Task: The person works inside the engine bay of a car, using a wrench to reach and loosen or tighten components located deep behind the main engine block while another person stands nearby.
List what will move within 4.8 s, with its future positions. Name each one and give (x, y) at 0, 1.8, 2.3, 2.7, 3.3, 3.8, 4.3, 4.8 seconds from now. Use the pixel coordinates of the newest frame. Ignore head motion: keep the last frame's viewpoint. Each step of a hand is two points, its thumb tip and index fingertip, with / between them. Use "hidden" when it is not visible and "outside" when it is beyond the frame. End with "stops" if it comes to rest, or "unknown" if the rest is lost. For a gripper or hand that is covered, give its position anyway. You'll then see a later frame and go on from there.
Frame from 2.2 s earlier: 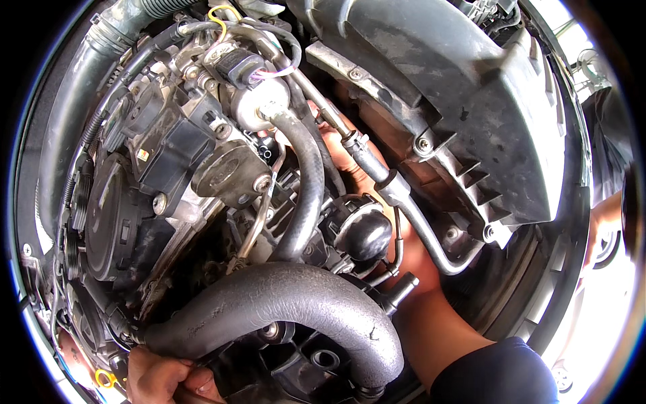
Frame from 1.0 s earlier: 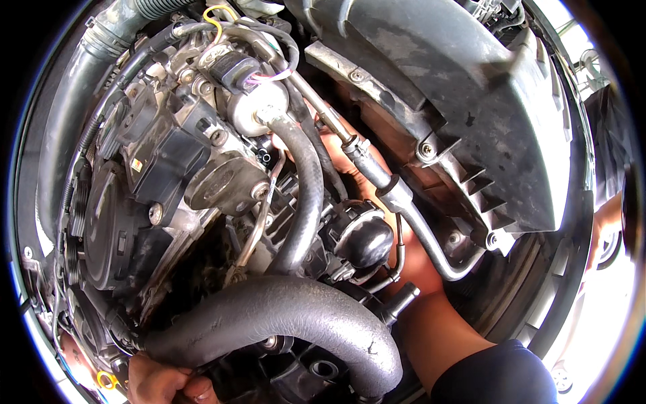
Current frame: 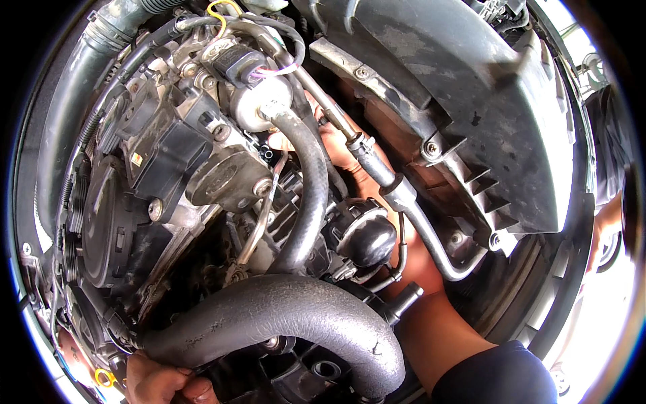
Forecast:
right hand: (281, 135)/(271, 126) (277, 134)/(271, 126) (278, 136)/(271, 126) (277, 135)/(272, 125) (265, 140)/(266, 124) (277, 136)/(272, 127) stops

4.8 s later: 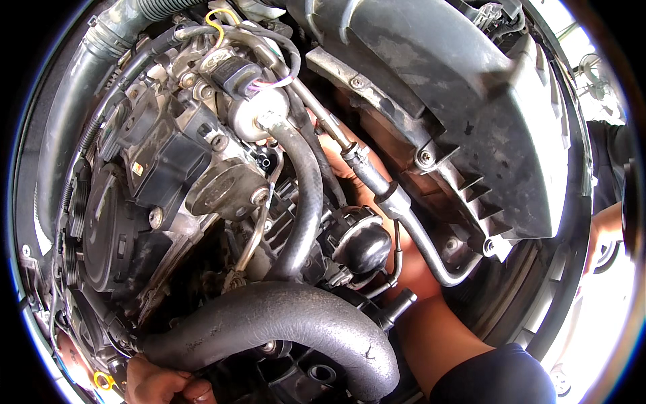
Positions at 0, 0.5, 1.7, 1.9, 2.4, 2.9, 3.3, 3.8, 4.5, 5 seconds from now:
left hand: (184, 369)/(179, 364) (188, 371)/(186, 370) (191, 372)/(184, 367) (192, 371)/(184, 367) (189, 372)/(180, 368) (186, 372)/(177, 367) (186, 370)/(180, 365) (195, 368)/(189, 365) (206, 373)/(186, 365) (202, 375)/(180, 364)
right hand: (280, 142)/(272, 133) (280, 137)/(271, 134) (297, 115)/(289, 113) (286, 137)/(281, 131) (276, 154)/(271, 139) (277, 151)/(267, 139) (282, 148)/(271, 137) (274, 146)/(295, 147) (282, 165)/(274, 146) (289, 162)/(280, 146)

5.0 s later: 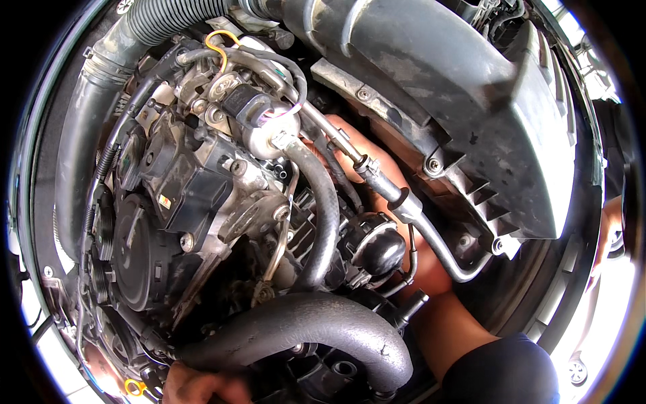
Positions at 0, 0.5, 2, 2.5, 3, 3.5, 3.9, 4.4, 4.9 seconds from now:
silver open-end wrench: hidden hidden hidden (292, 394) (257, 386) (261, 381) (247, 380) hidden hidden
left hand: (234, 376)/(213, 368) (238, 376)/(214, 369) (234, 376)/(216, 369) (241, 380)/(211, 372) (251, 383)/(210, 374) (258, 389)/(212, 379) (222, 390)/(191, 381) (327, 310)/(280, 270) (336, 336)/(287, 277)
right hand: (302, 171)/(293, 155) (304, 170)/(296, 157) (298, 161)/(293, 160) (297, 161)/(295, 161) (293, 162)/(291, 161) (289, 162)/(288, 163) (285, 159)/(285, 166) (286, 151)/(281, 160) (282, 156)/(278, 159)

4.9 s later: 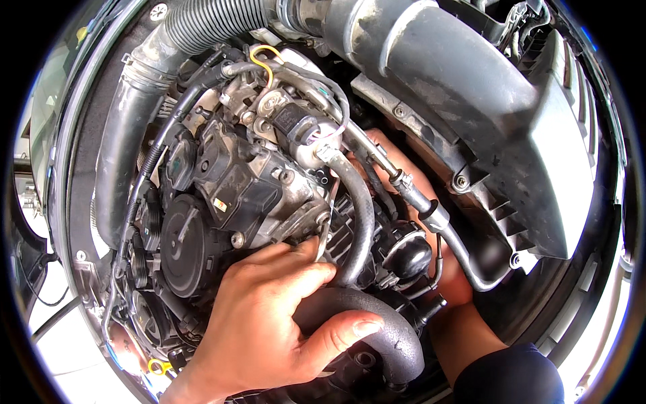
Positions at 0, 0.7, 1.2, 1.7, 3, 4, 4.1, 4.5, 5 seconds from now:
left hand: (363, 329)/(325, 274) (378, 339)/(328, 275) (379, 345)/(329, 268) (377, 342)/(332, 266) (376, 343)/(318, 267) (384, 354)/(324, 269) (368, 344)/(322, 271) (373, 348)/(326, 269) (377, 349)/(324, 278)
right hand: (326, 160)/(322, 162) (329, 171)/(321, 167) (332, 179)/(324, 173) (336, 178)/(328, 171) (333, 181)/(326, 170) (330, 183)/(322, 170) (330, 183)/(322, 170) (337, 181)/(328, 167) (338, 179)/(328, 163)

